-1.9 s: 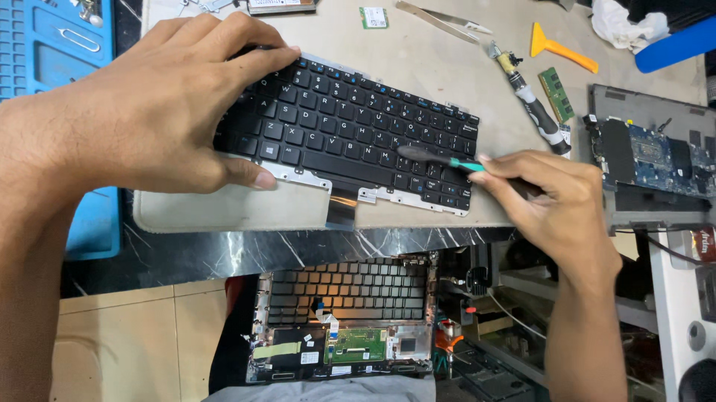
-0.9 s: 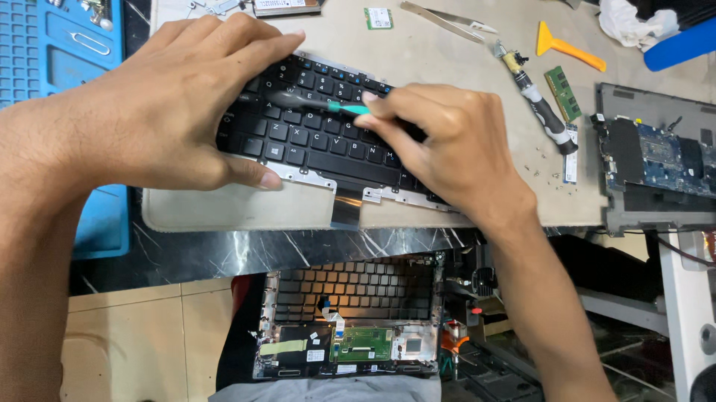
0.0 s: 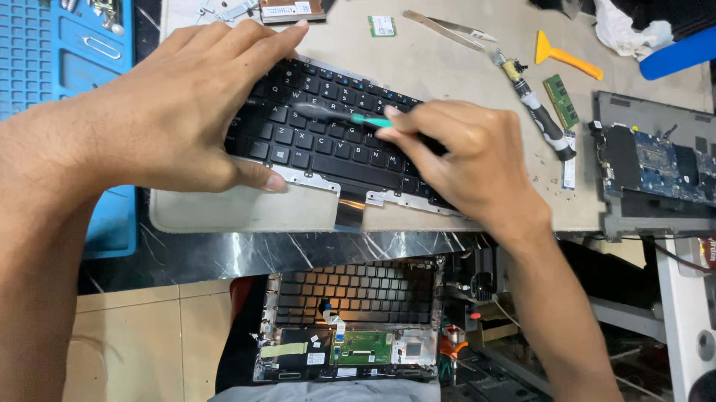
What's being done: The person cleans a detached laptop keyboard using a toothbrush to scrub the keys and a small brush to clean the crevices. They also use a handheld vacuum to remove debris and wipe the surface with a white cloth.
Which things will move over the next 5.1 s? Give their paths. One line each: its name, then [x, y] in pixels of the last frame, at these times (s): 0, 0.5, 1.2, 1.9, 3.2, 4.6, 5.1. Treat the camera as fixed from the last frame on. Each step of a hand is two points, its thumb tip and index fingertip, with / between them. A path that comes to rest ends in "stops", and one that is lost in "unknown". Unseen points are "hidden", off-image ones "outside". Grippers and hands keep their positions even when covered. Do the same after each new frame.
black and green toothbrush: [378, 122] [483, 167] [328, 91] [377, 109] [450, 135] [379, 171] [490, 198]
left hand: [275, 195]/[301, 28] [273, 195]/[301, 29] [273, 200]/outside [275, 199]/[294, 8] [269, 200]/[301, 10] [264, 196]/[301, 50] [271, 201]/[305, 60]
right hand: [377, 134]/[393, 137] [486, 181]/[496, 170] [334, 103]/[363, 107] [377, 124]/[391, 118] [451, 151]/[460, 138] [386, 175]/[400, 186] [491, 212]/[499, 202]

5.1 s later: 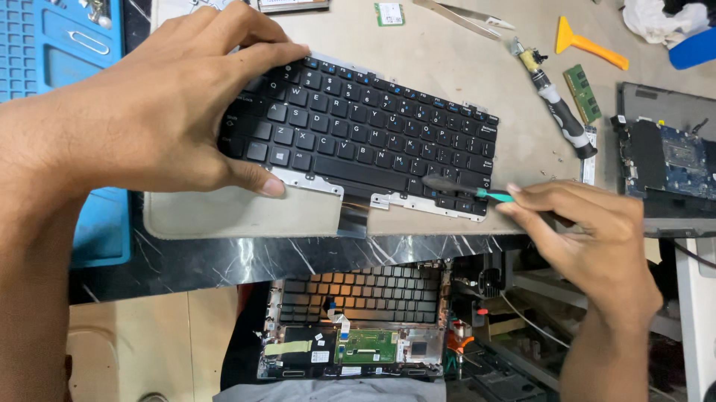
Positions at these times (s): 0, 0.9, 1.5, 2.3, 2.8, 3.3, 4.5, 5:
black and green toothbrush: [501, 198] [482, 193] [364, 169] [394, 86] [369, 71] [332, 61] [438, 105] [378, 82]
left hand: [269, 201]/[302, 51] [271, 201]/[301, 53] [263, 217]/[298, 49] [271, 212]/outside [272, 206]/outside [271, 212]/outside [273, 205]/[288, 3] [273, 204]/[289, 4]
right hand: [501, 212]/[510, 201] [482, 206]/[497, 200] [369, 174]/[389, 178] [396, 100]/[421, 93] [373, 88]/[386, 83] [336, 75]/[365, 75] [439, 126]/[448, 113] [381, 98]/[408, 97]

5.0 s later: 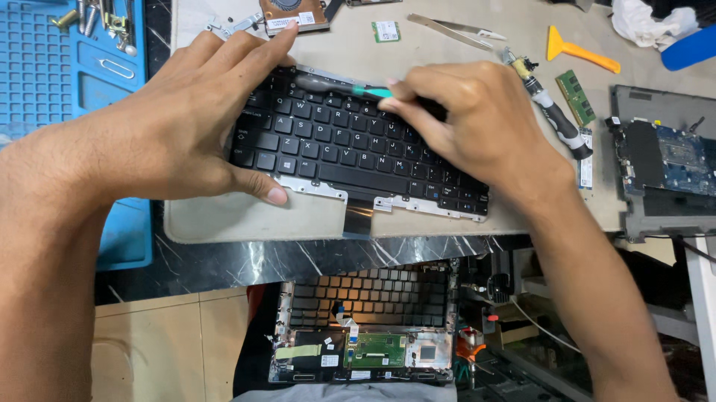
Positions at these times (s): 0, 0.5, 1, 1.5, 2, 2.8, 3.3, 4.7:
black detached laptop keyboard: [364, 144] [361, 143] [361, 145] [362, 142] [363, 142] [361, 143] [361, 152] [382, 173]
black and green toothbrush: [379, 93] [450, 119] [367, 93] [471, 122] [416, 103] [399, 106] [485, 94] [431, 97]
left hand: [283, 209]/[296, 26] [283, 208]/[297, 26] [283, 209]/[294, 28] [281, 206]/[296, 25] [280, 209]/[295, 27] [277, 211]/[297, 29] [283, 217]/[284, 52] unknown
right hand: [382, 108]/[407, 106] [452, 137]/[462, 126] [370, 106]/[401, 113] [474, 141]/[485, 125] [418, 121]/[434, 116] [401, 123]/[422, 119] [484, 106]/[491, 94] outside

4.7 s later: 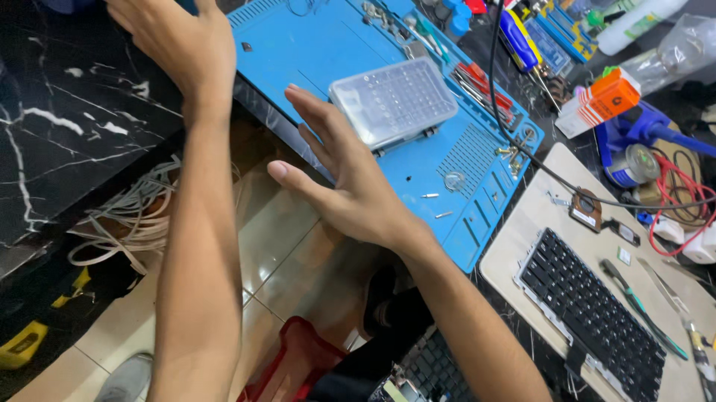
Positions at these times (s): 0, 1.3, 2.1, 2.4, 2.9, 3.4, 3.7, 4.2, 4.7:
black detached laptop keyboard: [591, 315] [591, 315] [591, 315] [591, 315] [571, 300] [576, 299] [576, 299] [576, 303] [559, 283]
black handheld vacuum blower: hidden [707, 271] outside outside outside outside outside outside outside
right hand: [277, 168]/[284, 93] outside/[687, 268] outside outside outside outside outside outside outside

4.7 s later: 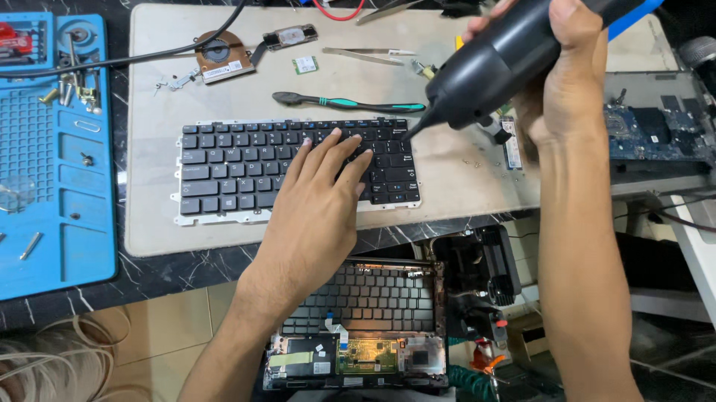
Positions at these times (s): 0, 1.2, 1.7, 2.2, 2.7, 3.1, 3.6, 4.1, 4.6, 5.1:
black detached laptop keyboard: [286, 168] [299, 173] [260, 187] [260, 187] [260, 187] [260, 187] [260, 187] [282, 178] [298, 171] [286, 133]
black handheld vacuum blower: [517, 50] [303, 65] [295, 69] [116, 173] outside outside outside outside stops
left hand: [352, 191]/[366, 155] [188, 191]/[207, 140] [244, 201]/[210, 129] outside outside outside outside [179, 207]/[158, 157] [184, 187]/[158, 145] [155, 175]/[80, 122]
right hand: [551, 11]/[510, 8] outside [327, 3]/[274, 18] [188, 150]/[203, 138] outside outside outside [353, 158]/[356, 132] [383, 173]/[400, 134] [441, 149]/[505, 109]

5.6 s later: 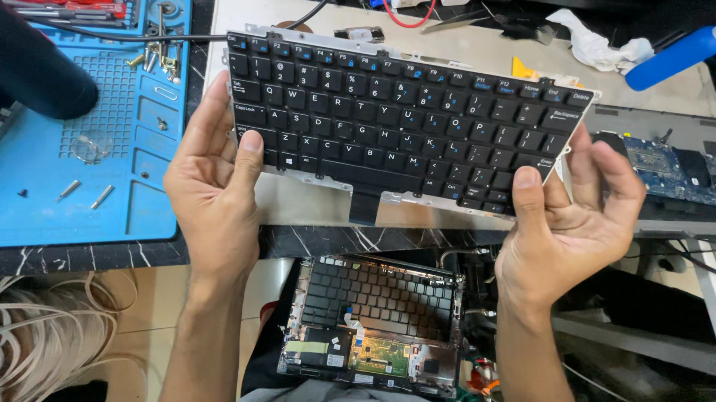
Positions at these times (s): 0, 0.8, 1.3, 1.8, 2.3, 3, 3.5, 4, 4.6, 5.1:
black detached laptop keyboard: [397, 123] [370, 132] [382, 159] [366, 190] [352, 184] [370, 200] [370, 200] [370, 200] [315, 201] [351, 180]
white cloth: [600, 47] [600, 47] [600, 47] [600, 47] [600, 47] [593, 42] [529, 97] [357, 174] [293, 142] [282, 175]
left hand: [257, 135]/[221, 81] [349, 132]/[218, 85] [265, 140]/[263, 122] [278, 192]/[247, 138] [278, 233]/[239, 147] [334, 203]/[300, 156] [463, 183]/[456, 121] [340, 158]/[342, 141] [303, 262]/[269, 115] [294, 244]/[255, 92]
right hand: [523, 170]/[598, 149] [475, 160]/[519, 129] [492, 147]/[505, 118] [454, 185]/[470, 145] [523, 115]/[525, 106] [604, 65]/[608, 61] [547, 153]/[554, 143] [367, 202]/[374, 155] [347, 182]/[321, 171] [354, 189]/[286, 176]

